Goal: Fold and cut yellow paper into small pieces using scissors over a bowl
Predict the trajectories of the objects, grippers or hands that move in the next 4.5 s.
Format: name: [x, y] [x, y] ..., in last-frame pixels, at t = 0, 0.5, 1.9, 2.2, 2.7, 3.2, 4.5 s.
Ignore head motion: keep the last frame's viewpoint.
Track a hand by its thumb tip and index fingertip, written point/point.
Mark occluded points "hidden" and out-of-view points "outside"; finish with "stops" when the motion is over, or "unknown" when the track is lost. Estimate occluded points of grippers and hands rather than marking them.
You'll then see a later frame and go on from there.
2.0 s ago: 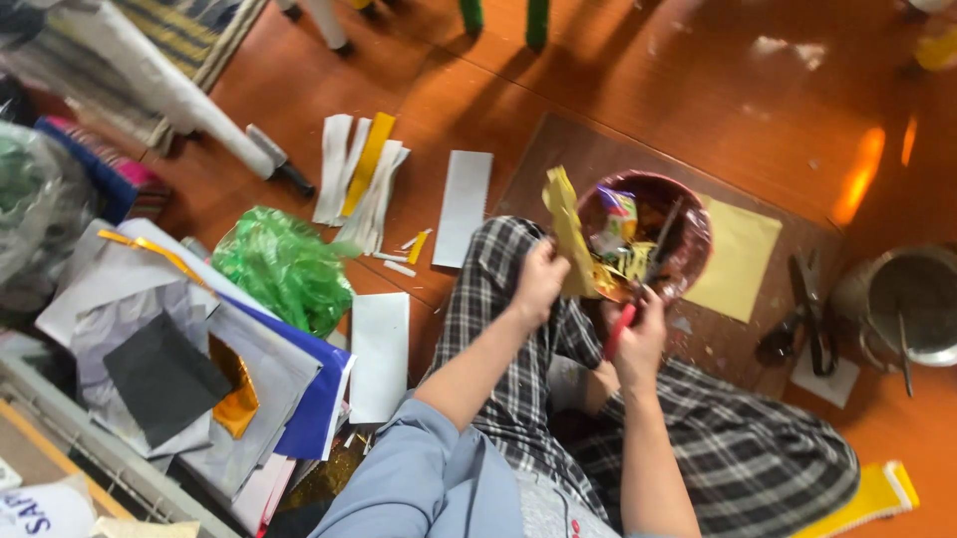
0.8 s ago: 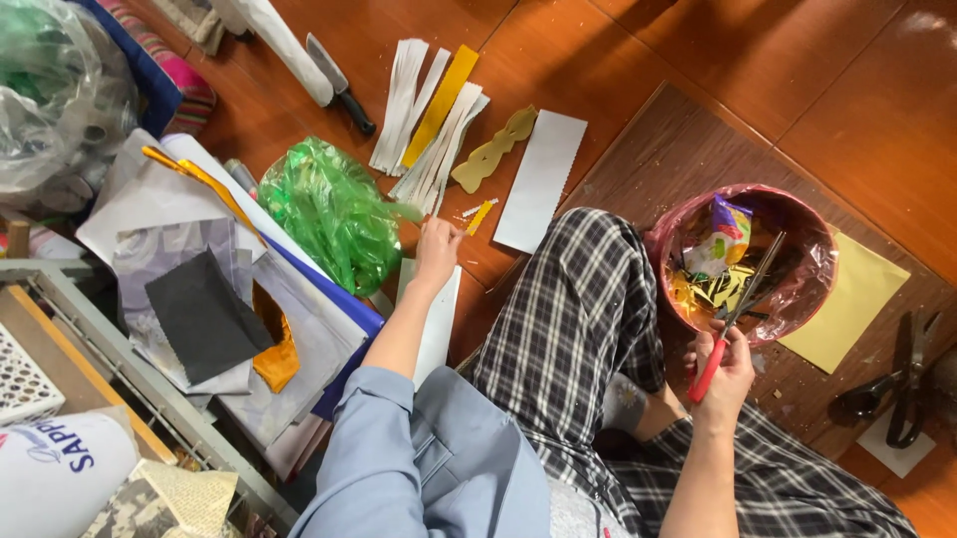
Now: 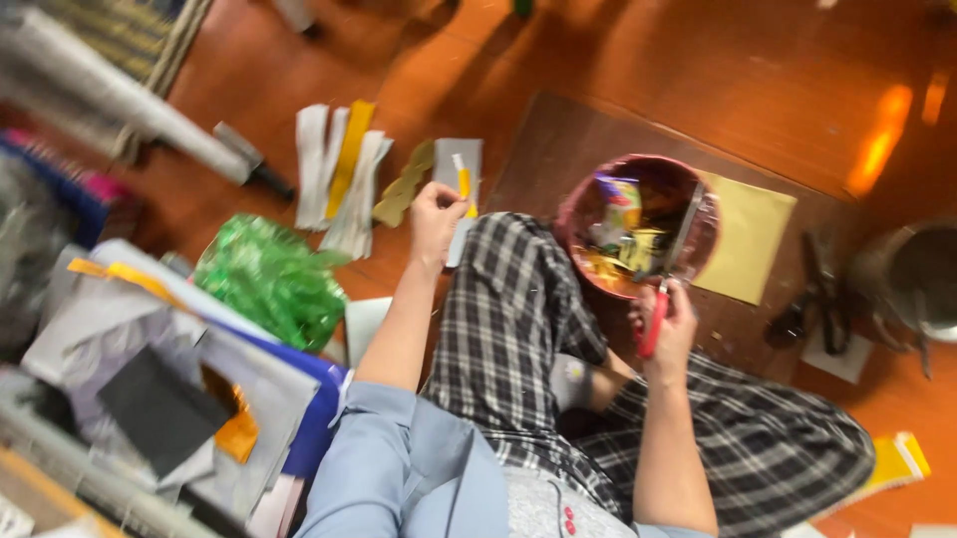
red-handled scissors: [667, 279] [711, 287] [851, 260] outside [873, 402] [839, 383] [588, 386]
small yellow and white paper scraps: [464, 181] [639, 246] [621, 248] [621, 248] hidden hidden hidden
yellow paper sheet: [743, 241] [743, 241] [790, 211] [853, 233] [726, 284] [659, 282] [602, 240]
left hand: [467, 203]/[460, 198] [624, 233]/[625, 213] [622, 229]/[612, 212] [617, 224]/[617, 205] [650, 286]/[622, 220] [584, 264]/[577, 241] [569, 237]/[559, 225]
right hand: [642, 293]/[656, 279] [684, 287]/[699, 283] [812, 263]/[856, 261] [877, 317]/[956, 335] [777, 366]/[841, 380] [740, 366]/[810, 369] [587, 397]/[570, 405]

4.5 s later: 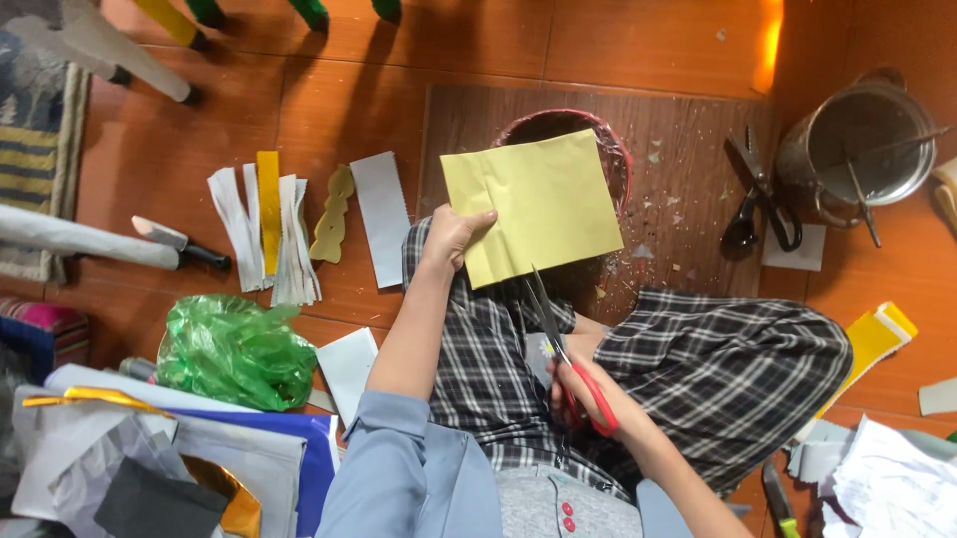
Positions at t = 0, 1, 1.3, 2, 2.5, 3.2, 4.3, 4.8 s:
red-handled scissors: [559, 351] [533, 307] [531, 306] [523, 265] [520, 248] [580, 243] [653, 253] [626, 248]
yellow paper sheet: [532, 208] [539, 204] [542, 204] [550, 214] [559, 217] [573, 219] [341, 206] [105, 444]
folded yellow paper strip: hidden hidden hidden hidden hidden [482, 232] [335, 257] [202, 418]
left hand: [498, 215]/[487, 205] [494, 201]/[486, 200] [497, 199]/[493, 202] [503, 208]/[499, 211] [513, 207]/[507, 211] [497, 211]/[490, 213] [340, 241]/[354, 269] [182, 417]/[164, 425]
right hand: [560, 362]/[549, 375] [520, 321]/[519, 328] [520, 321]/[519, 332] [515, 276]/[507, 298] [515, 255]/[508, 271] [555, 251]/[560, 248] [630, 252]/[643, 245] [602, 256]/[612, 248]

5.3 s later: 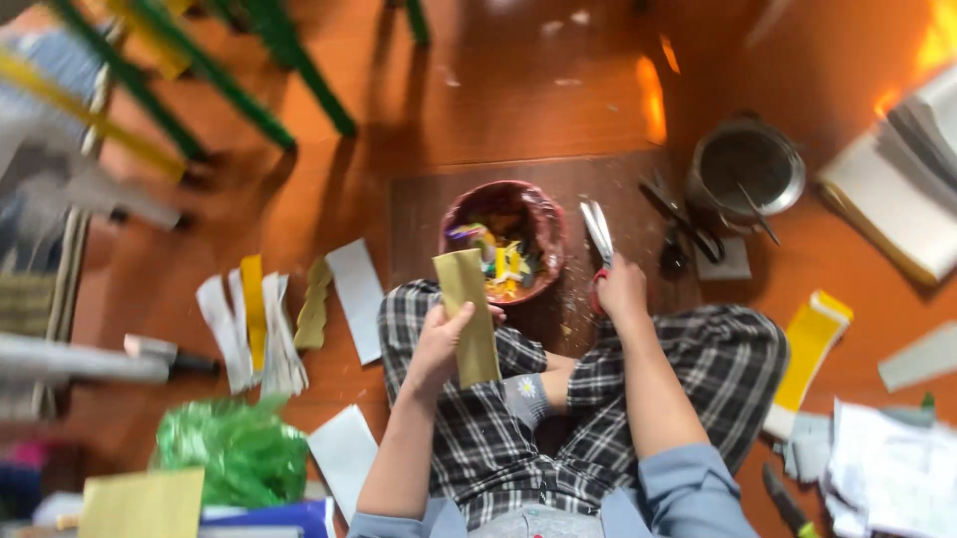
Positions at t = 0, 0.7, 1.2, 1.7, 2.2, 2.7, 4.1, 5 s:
red-handled scissors: [607, 257] [630, 247] [630, 247] [630, 247] [630, 247] [630, 247] [630, 247] [619, 246]
folded yellow paper strip: [468, 317] [534, 293] [539, 330] [529, 341] [532, 337] [523, 347] [539, 326] [460, 280]
left hand: [477, 300]/[483, 300] [492, 312]/[498, 299] [491, 390]/[514, 339] [536, 334]/[548, 339] [535, 324]/[544, 341] [526, 328]/[538, 348] [534, 369]/[523, 376] [483, 314]/[480, 310]
right hand: [600, 280]/[611, 262] [588, 274]/[582, 272] [599, 301]/[588, 302] [571, 291]/[555, 263] [524, 307]/[526, 307] [534, 287]/[537, 295] [541, 285]/[545, 289] [620, 275]/[628, 246]

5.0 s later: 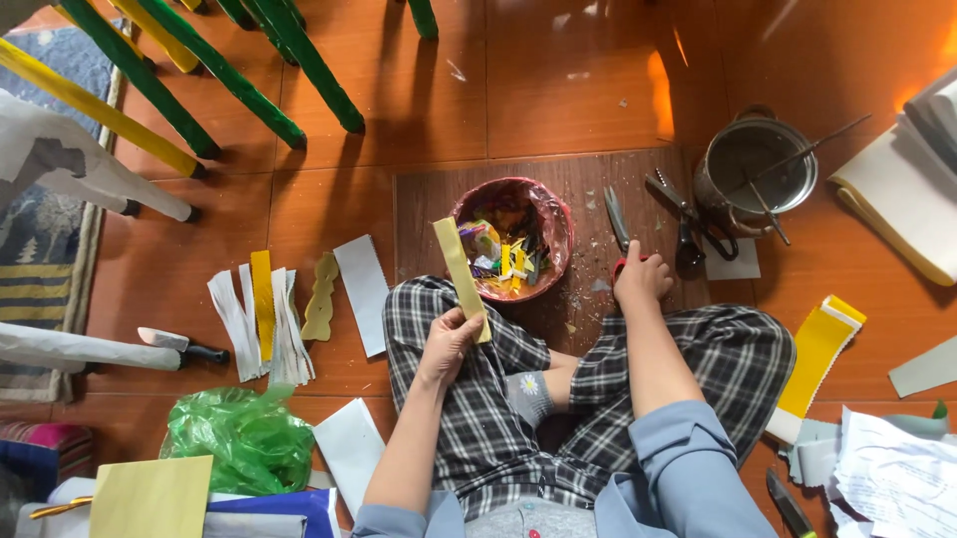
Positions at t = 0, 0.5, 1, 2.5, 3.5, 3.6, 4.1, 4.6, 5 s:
red-handled scissors: [625, 247] [550, 280] [528, 279] [524, 273] [509, 289] stops
folded yellow paper strip: [462, 279] [448, 262] [468, 267] [467, 225] [490, 212] [491, 214] [468, 225] [488, 237] [484, 229]
left hand: [485, 314]/[482, 310] [496, 249]/[484, 245] [518, 248]/[495, 249] [518, 252]/[497, 241] [496, 267]/[484, 222] [497, 270]/[483, 224] [467, 219]/[466, 218] [506, 241]/[504, 247] [505, 236]/[499, 244]
right hand: [625, 276]/[634, 247] [536, 293]/[541, 293] [511, 301]/[510, 296] [505, 300]/[500, 291] [506, 317]/[500, 311] [507, 321]/[501, 315] [507, 318]/[502, 313] [507, 318]/[499, 310] [498, 322]/[496, 319]

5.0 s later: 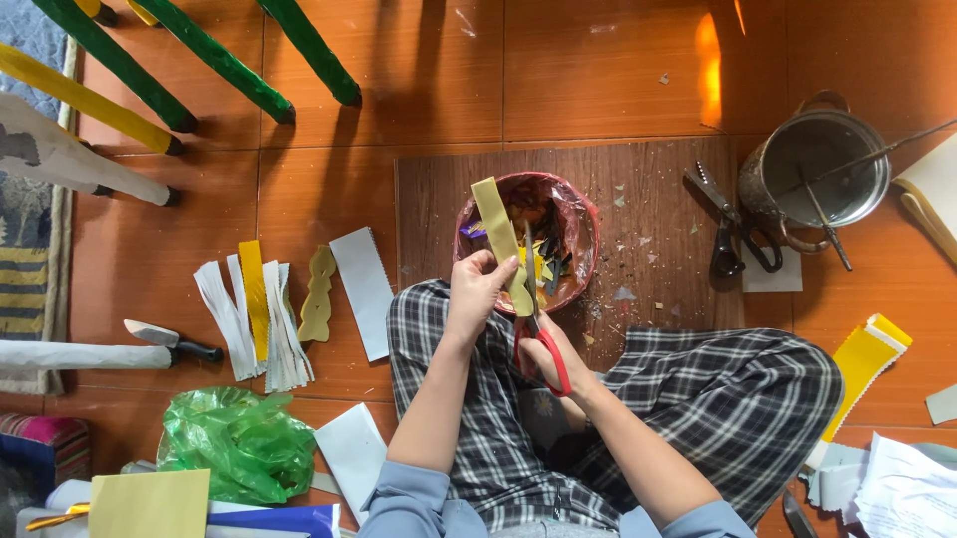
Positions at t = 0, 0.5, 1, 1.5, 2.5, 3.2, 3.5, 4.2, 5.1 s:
folded yellow paper strip: [502, 247] [509, 248] [513, 249] [514, 257] [517, 273] [503, 279] [511, 288] [533, 299] [514, 315]
left hand: [527, 256]/[520, 263] [533, 262]/[527, 268] [527, 262]/[522, 269] [525, 271]/[519, 276] [529, 272]/[517, 275] [511, 270]/[508, 270] [516, 275]/[515, 279] [520, 260]/[514, 267] [515, 254]/[521, 259]
right hand: [515, 345]/[512, 340] [521, 338]/[525, 334] [522, 343]/[520, 343] [528, 335]/[527, 338] [528, 335]/[521, 328] [514, 329]/[512, 324] [525, 323]/[516, 320] [524, 324]/[514, 317] [521, 330]/[514, 323]

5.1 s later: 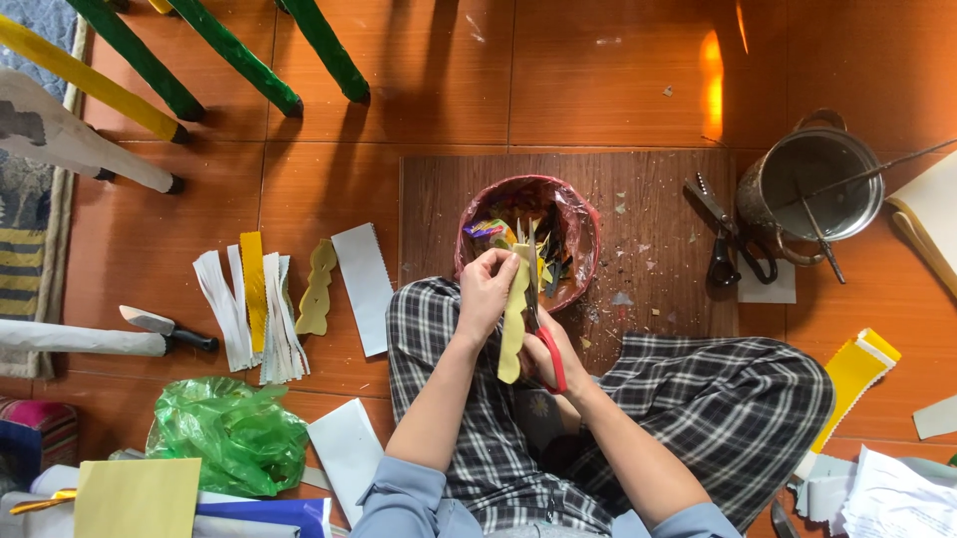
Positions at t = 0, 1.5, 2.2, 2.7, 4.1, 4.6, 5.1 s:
red-handled scissors: [532, 309] [538, 305] [538, 322] [568, 299] [541, 316] [540, 323] [550, 307]
folded yellow paper strip: [514, 314] [514, 326] [488, 303] [502, 284] [520, 277] [513, 283] [523, 254]
left hand: [518, 253]/[523, 259] [523, 263]/[518, 258] [522, 293]/[523, 292] [453, 242]/[454, 239] [528, 282]/[518, 272] [524, 283]/[518, 277] [531, 262]/[524, 249]
right hand: [520, 330]/[513, 322] [522, 334]/[518, 317] [539, 351]/[529, 345] [534, 330]/[545, 303] [537, 347]/[529, 331] [534, 352]/[525, 337] [551, 333]/[543, 321]

